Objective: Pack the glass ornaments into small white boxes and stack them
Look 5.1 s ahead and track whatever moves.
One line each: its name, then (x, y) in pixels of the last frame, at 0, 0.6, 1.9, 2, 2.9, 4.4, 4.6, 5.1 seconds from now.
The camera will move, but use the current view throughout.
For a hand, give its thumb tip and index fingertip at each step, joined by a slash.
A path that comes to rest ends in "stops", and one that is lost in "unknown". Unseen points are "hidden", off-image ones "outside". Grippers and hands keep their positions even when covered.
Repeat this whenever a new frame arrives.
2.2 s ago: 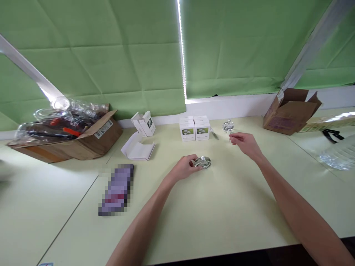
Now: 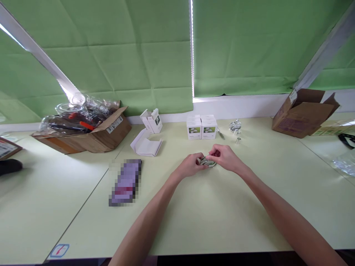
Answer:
small shiny cylindrical ornament stem: (239, 140) (239, 140) (239, 140) (239, 140) (239, 140) (238, 139) (217, 143) (209, 156)
right hand: (206, 157)/(213, 158) (206, 157)/(213, 158) (205, 160)/(211, 158) (205, 161)/(210, 156) (207, 155)/(212, 159) (233, 139)/(232, 136) (218, 142)/(218, 139) (208, 156)/(206, 157)

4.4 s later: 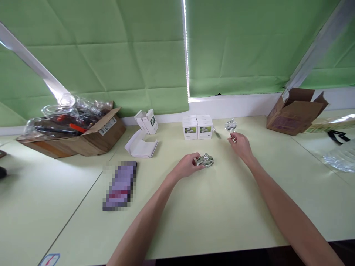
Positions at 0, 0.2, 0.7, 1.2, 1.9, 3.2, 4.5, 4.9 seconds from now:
round shiny ornament base: (205, 161) (205, 161) (202, 162) (202, 162) (230, 145) (227, 147) stops
small shiny cylindrical ornament stem: (234, 138) (213, 143) (205, 156) (206, 157) (235, 140) (230, 139) stops
small white printed box: (150, 122) (150, 122) (150, 122) (150, 122) (150, 122) (153, 121) (205, 163) (204, 164)
left hand: (205, 167)/(199, 165) (205, 166)/(199, 165) (205, 166)/(200, 165) (205, 167)/(201, 165) (204, 165)/(203, 160) (156, 117)/(154, 115) (136, 149)/(135, 148) (131, 146)/(136, 147)
right hand: (229, 138)/(228, 135) (214, 142)/(214, 138) (204, 156)/(202, 157) (204, 159)/(204, 154) (232, 146)/(234, 145) (237, 142)/(240, 132) (207, 166)/(209, 163) (207, 166)/(209, 163)

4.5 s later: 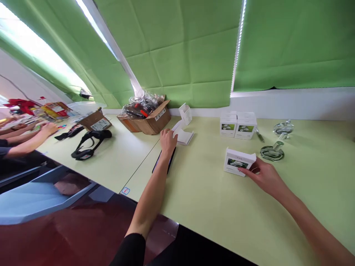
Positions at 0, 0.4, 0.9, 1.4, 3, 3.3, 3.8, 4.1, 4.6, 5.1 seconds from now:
small white printed box: (239, 163) (237, 163) (239, 163) (244, 160) (244, 160) (244, 160) (244, 160) (244, 160) (244, 160) (247, 175)
white folding cardboard insert: (183, 135) (183, 135) (205, 138) (226, 170) (226, 175) (232, 195) (235, 182) (239, 173) (303, 142) (263, 161)
left hand: (176, 135)/(176, 134) (174, 131)/(177, 133) (192, 135)/(192, 138) (206, 153)/(208, 156) (224, 209)/(231, 156) (216, 217)/(257, 201) (226, 206)/(244, 169) (236, 187)/(220, 157) (233, 165)/(231, 143) (229, 174)/(235, 174)
right hand: (240, 167)/(243, 164) (239, 167)/(242, 164) (239, 167)/(242, 164) (261, 189)/(253, 175) (254, 182)/(254, 164) (242, 207)/(233, 175) (243, 192)/(236, 167) (234, 189)/(233, 169) (295, 152)/(297, 140) (262, 174)/(263, 161)

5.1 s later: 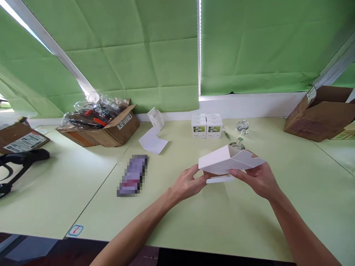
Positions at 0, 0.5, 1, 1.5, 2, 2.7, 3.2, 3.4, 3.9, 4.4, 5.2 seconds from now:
small white printed box: (216, 177) (216, 176) (216, 182) (222, 183) (216, 183) (212, 179) (211, 182) (211, 181) (211, 180) (212, 178) (207, 169)
white folding cardboard insert: (229, 160) (232, 156) (216, 162) (216, 165) (227, 163) (226, 168) (227, 175) (226, 176) (226, 176) (221, 173) (210, 163)
left hand: (204, 177)/(210, 175) (206, 179)/(209, 178) (211, 181)/(207, 163) (211, 186)/(210, 165) (209, 182)/(211, 173) (206, 179)/(204, 173) (205, 178)/(207, 176) (204, 177)/(206, 175) (204, 176)/(206, 176) (205, 177)/(208, 173) (198, 171)/(205, 169)
right hand: (230, 171)/(229, 159) (233, 166)/(234, 152) (217, 176)/(223, 168) (216, 179)/(225, 166) (229, 172)/(229, 157) (230, 176)/(228, 166) (231, 181)/(224, 168) (229, 183)/(223, 169) (225, 184)/(221, 170) (222, 183)/(218, 166) (221, 177)/(214, 177)

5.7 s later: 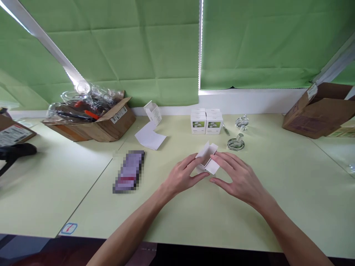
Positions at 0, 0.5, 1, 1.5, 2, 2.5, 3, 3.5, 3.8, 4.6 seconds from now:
round shiny ornament base: (236, 144) (236, 144) (236, 144) (236, 144) (236, 144) (236, 141) (203, 157) (202, 160) (200, 161) (199, 162)
small shiny cylindrical ornament stem: (240, 137) (240, 137) (240, 137) (240, 137) (240, 137) (248, 134) (214, 151) (209, 156) (208, 156) hidden
small white printed box: (209, 160) (209, 161) (208, 160) (207, 161) (206, 159) (206, 162) (207, 163) (206, 166) (206, 167) (203, 166)
left hand: (207, 173)/(205, 162) (204, 171)/(206, 165) (205, 170)/(201, 154) (203, 165)/(201, 153) (203, 163)/(202, 152) (202, 165)/(203, 152) (204, 169)/(204, 151) (203, 166)/(204, 158) stops
right hand: (212, 178)/(211, 158) (212, 173)/(206, 161) (207, 176)/(203, 163) (229, 165)/(221, 160) (235, 144)/(238, 139) (237, 141)/(243, 143) (208, 159)/(210, 159) (206, 164)/(206, 161) (204, 162)/(204, 160) (209, 164)/(210, 177)

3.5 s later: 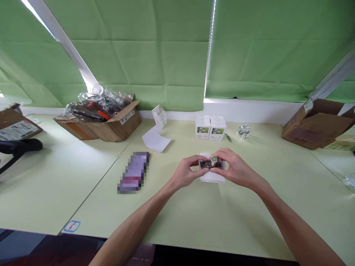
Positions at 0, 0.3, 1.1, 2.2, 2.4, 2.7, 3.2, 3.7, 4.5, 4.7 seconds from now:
left hand: (209, 169)/(209, 162) (209, 170)/(210, 163) (211, 171)/(211, 162) (206, 176)/(200, 164) (207, 175)/(202, 164) (207, 175)/(206, 165) (206, 173)/(206, 164) (203, 167)/(205, 156) (206, 162)/(205, 164) (206, 162)/(205, 166)
right hand: (211, 168)/(211, 165) (211, 165)/(210, 163) (214, 168)/(215, 180) (226, 168)/(225, 163) (228, 168)/(224, 163) (228, 168)/(219, 165) (221, 177)/(217, 165) (220, 167)/(216, 160) (220, 160)/(218, 165) (220, 161)/(218, 166)

